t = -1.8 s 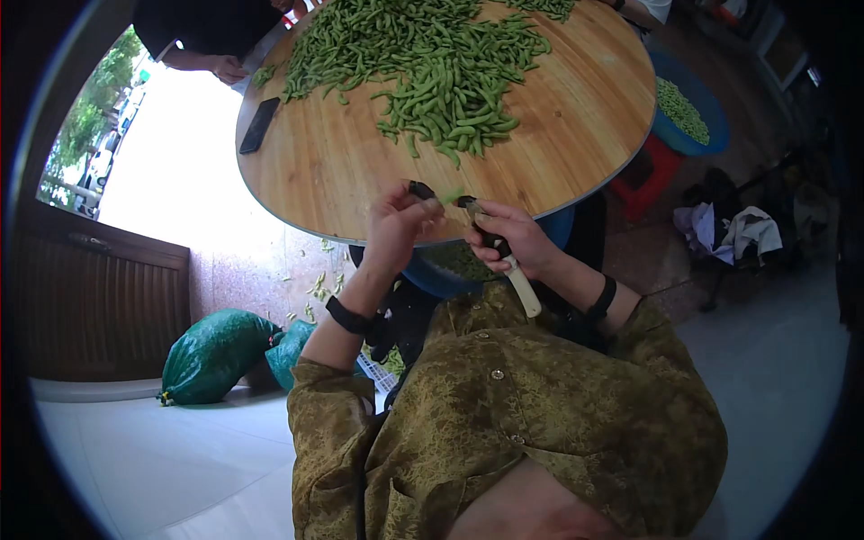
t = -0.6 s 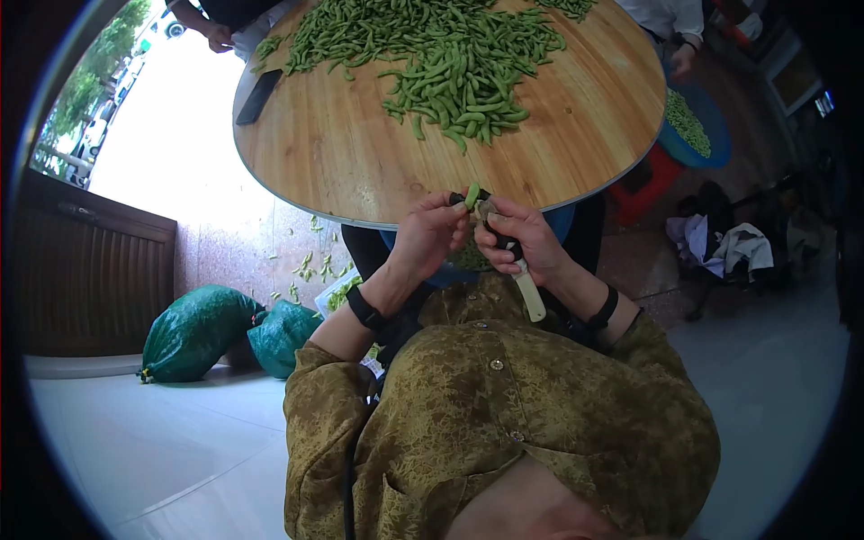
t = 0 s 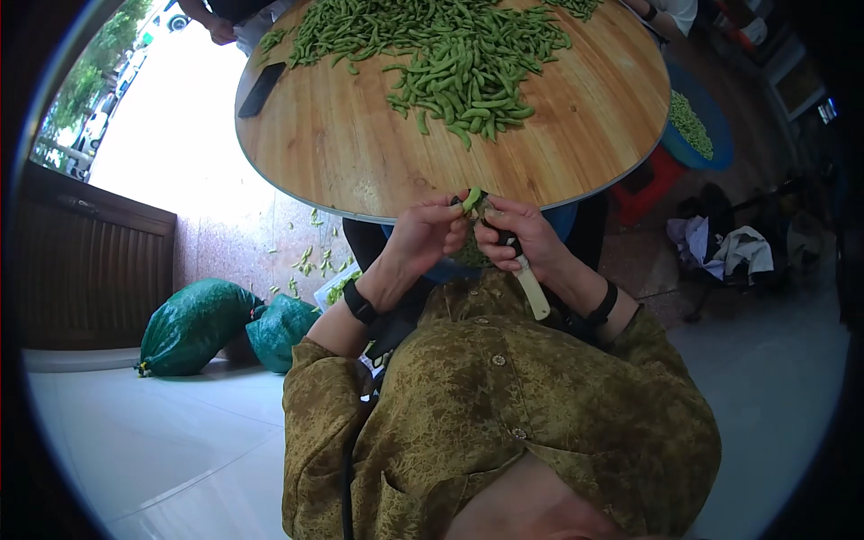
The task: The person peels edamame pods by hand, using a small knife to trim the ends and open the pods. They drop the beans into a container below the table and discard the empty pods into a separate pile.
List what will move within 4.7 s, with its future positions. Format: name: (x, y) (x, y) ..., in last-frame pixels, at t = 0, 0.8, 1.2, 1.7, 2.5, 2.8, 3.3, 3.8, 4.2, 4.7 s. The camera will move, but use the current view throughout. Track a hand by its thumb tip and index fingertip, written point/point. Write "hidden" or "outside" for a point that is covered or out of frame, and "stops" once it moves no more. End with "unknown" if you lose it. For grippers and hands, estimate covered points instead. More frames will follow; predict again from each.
small knife with cream handle: (524, 274) (526, 271) (518, 250) (478, 243) (526, 267) (527, 258) (528, 276) (527, 278) (537, 277) (530, 282)
green edamame pod: (471, 201) (475, 203) (479, 224) (460, 262) hidden hidden hidden hidden hidden hidden
green edamame pod: (421, 121) (421, 121) (421, 121) (421, 121) (442, 152) (451, 167) (479, 205) stops
left hand: (457, 209)/(467, 201) (461, 199)/(465, 209) (472, 227)/(463, 234) (450, 267)/(442, 267) (414, 121)/(423, 111) (446, 175)/(440, 180) (468, 211)/(465, 217) (466, 213)/(468, 209) (464, 207)/(479, 207) (471, 209)/(466, 223)
right hand: (491, 212)/(467, 200) (495, 221)/(481, 222) (486, 228)/(492, 210) (477, 249)/(483, 235) (494, 235)/(482, 226) (492, 225)/(481, 208) (499, 222)/(473, 212) (496, 224)/(478, 221) (505, 216)/(483, 212) (499, 219)/(482, 214)

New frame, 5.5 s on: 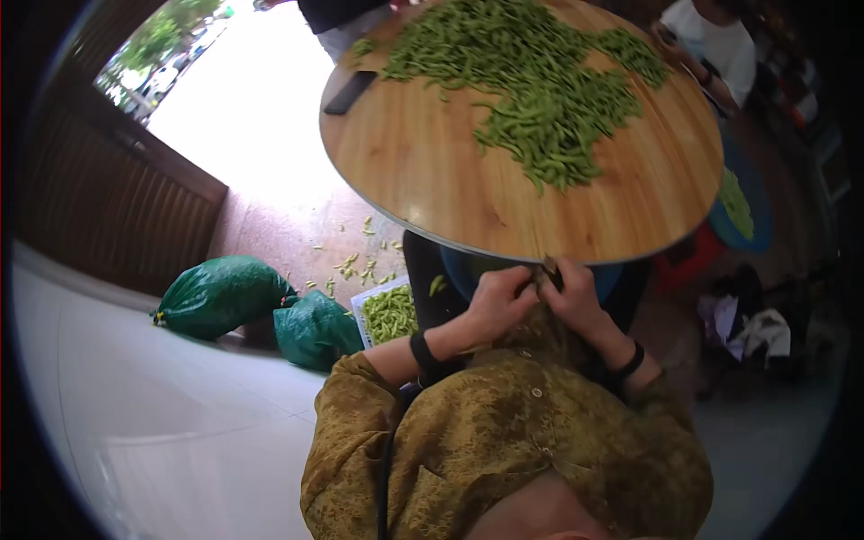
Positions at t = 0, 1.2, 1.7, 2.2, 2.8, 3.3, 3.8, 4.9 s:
small knife with cream handle: (559, 283) (558, 289) (563, 331) (574, 295) (576, 307) (578, 312) (583, 319) (569, 269)
green edamame pod: hidden hidden hidden (523, 190) (547, 232) (547, 239) (549, 242) (549, 258)
left hand: (530, 289)/(525, 286) (448, 229)/(448, 223) (480, 149)/(483, 142) (523, 201)/(516, 195) (539, 239)/(537, 231) (537, 244)/(538, 236) (543, 251)/(535, 241) (540, 262)/(537, 266)
right hand: (544, 281)/(550, 266) (550, 284)/(550, 274) (547, 291)/(535, 288) (569, 236)/(552, 219) (563, 255)/(542, 232) (564, 259)/(542, 243) (568, 254)/(547, 241) (553, 267)/(564, 249)

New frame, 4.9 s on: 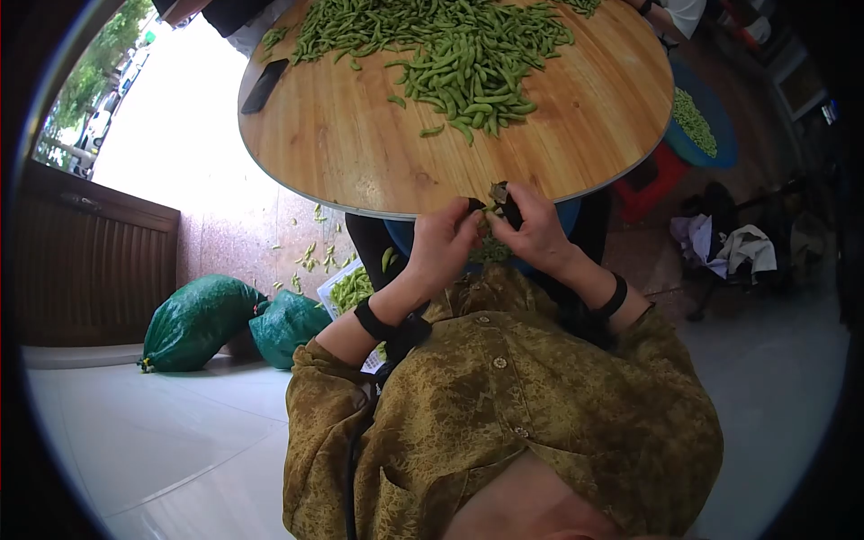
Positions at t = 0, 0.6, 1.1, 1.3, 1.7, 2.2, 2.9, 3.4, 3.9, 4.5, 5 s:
small knife with cream handle: (513, 216) (508, 224) (510, 226) (508, 228) (499, 240) (534, 254) (531, 267) (531, 265) (527, 258) (524, 265) (500, 241)
green edamame pod: (489, 209) (490, 243) (494, 241) (491, 241) hidden hidden hidden hidden hidden hidden hidden
green edamame pod: (432, 131) (432, 131) (432, 131) (432, 131) (432, 131) (442, 135) (483, 195) (482, 206) (485, 221) (490, 249) hidden
left hand: (478, 216)/(478, 220) (483, 239)/(481, 239) (473, 250)/(479, 239) (483, 255)/(479, 243) (386, 225)/(383, 222) (436, 139)/(429, 134) (478, 206)/(475, 201) (474, 207)/(477, 204) (477, 222)/(484, 222) (483, 236)/(477, 229) (360, 193)/(354, 188)
right hand: (494, 217)/(503, 196) (495, 232)/(496, 218) (507, 237)/(512, 221) (499, 239)/(507, 224) (493, 248)/(498, 229) (507, 207)/(492, 198) (504, 217)/(482, 202) (503, 225)/(480, 213) (496, 218)/(488, 214) (488, 229)/(488, 225) (490, 254)/(495, 233)

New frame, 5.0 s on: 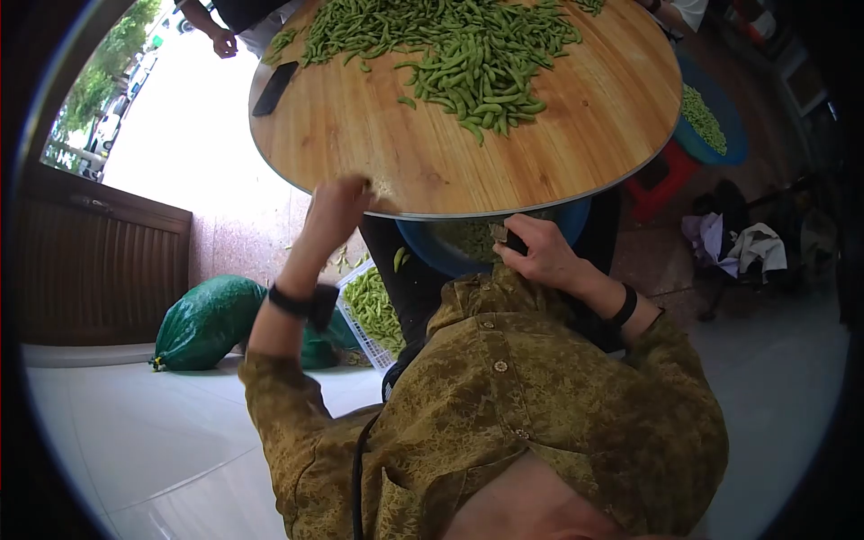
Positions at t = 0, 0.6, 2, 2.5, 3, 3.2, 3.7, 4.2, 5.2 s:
small knife with cream handle: (510, 240) (548, 256) (553, 270) (545, 272) (539, 242) (516, 224) (490, 244) (511, 245) (558, 243)
green edamame pod: (406, 101) (440, 118) (505, 200) (502, 193) (492, 206) (490, 223) hidden hidden hidden
left hand: (371, 193)/(366, 189) (436, 125)/(423, 124) (488, 206)/(494, 203) (493, 208)/(484, 203) (483, 211)/(489, 224) (486, 223)/(490, 233) (482, 260)/(479, 258) (352, 287)/(346, 273) (475, 156)/(461, 152)
right hand: (501, 254)/(505, 232) (522, 205)/(502, 194) (524, 211)/(496, 203) (522, 205)/(492, 193) (507, 218)/(504, 205) (501, 228)/(506, 203) (492, 255)/(494, 240) (507, 255)/(506, 233) (531, 204)/(524, 200)

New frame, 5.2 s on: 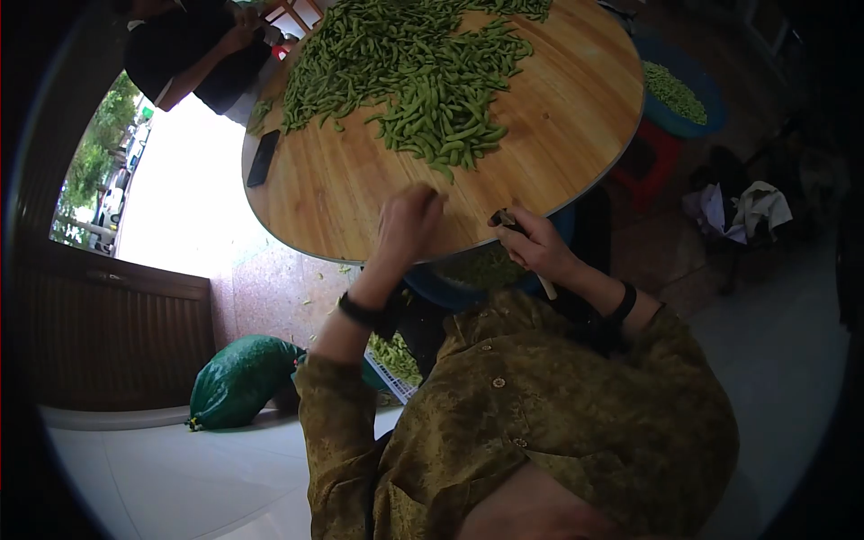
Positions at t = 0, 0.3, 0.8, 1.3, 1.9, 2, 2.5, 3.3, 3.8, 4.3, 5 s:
small knife with cream handle: (533, 263) (539, 266) (519, 272) (522, 282) (523, 287) (523, 287) (519, 289) (496, 248) (488, 272) (494, 259) (492, 264)
green edamame pod: (443, 171) (445, 180) (450, 197) (465, 219) (468, 223) (466, 224) (470, 226) (484, 254) (481, 258) (478, 263) hidden
left hand: (442, 197)/(430, 196) (448, 172)/(432, 168) (449, 207)/(437, 207) (463, 229)/(456, 243) (458, 232)/(456, 238) (455, 231)/(456, 240) (464, 237)/(460, 240) (481, 268)/(477, 266) (475, 272)/(481, 272) (478, 281)/(471, 264) (416, 145)/(424, 136)
right hand: (499, 232)/(494, 229) (510, 222)/(496, 216) (485, 225)/(471, 220) (489, 235)/(464, 228) (488, 234)/(462, 226) (490, 234)/(463, 230) (489, 231)/(465, 228) (491, 259)/(491, 243) (489, 281)/(485, 267) (489, 272)/(491, 256) (484, 275)/(489, 260)

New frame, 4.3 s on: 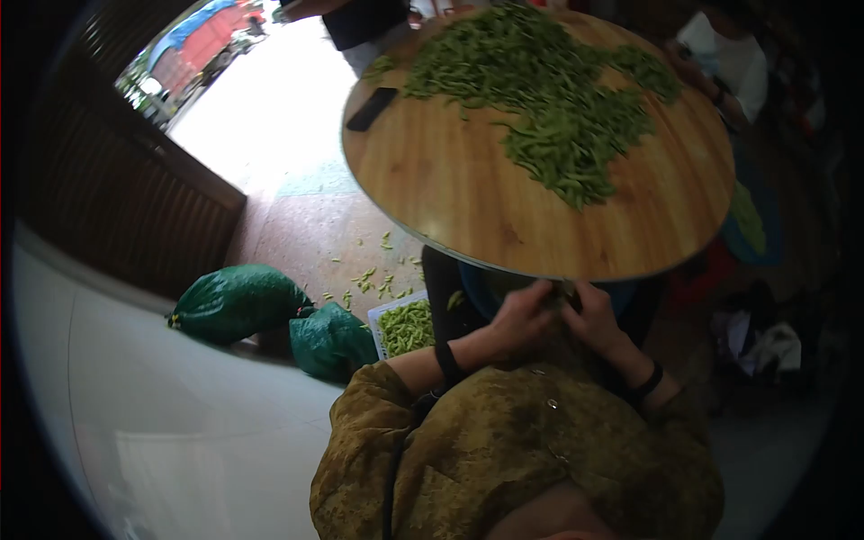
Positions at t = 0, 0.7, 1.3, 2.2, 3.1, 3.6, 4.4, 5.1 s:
small knife with cream handle: (572, 297) (572, 300) (590, 318) (602, 314) (598, 325) (596, 329) (583, 277) (574, 292)
green edamame pod: hidden hidden hidden (581, 238) (572, 252) (570, 254) (565, 271) (554, 286)
left hand: (553, 310)/(553, 292) (542, 168)/(551, 163) (534, 191)/(540, 179) (571, 245)/(576, 250) (559, 253)/(566, 253) (561, 261)/(554, 255) (557, 284)/(556, 287) (545, 296)/(545, 294)
right hand: (563, 306)/(571, 293) (562, 307)/(571, 296) (570, 288)/(568, 281) (596, 260)/(580, 248) (590, 268)/(571, 253) (586, 266)/(569, 254) (566, 280)/(580, 264) (568, 293)/(575, 276)

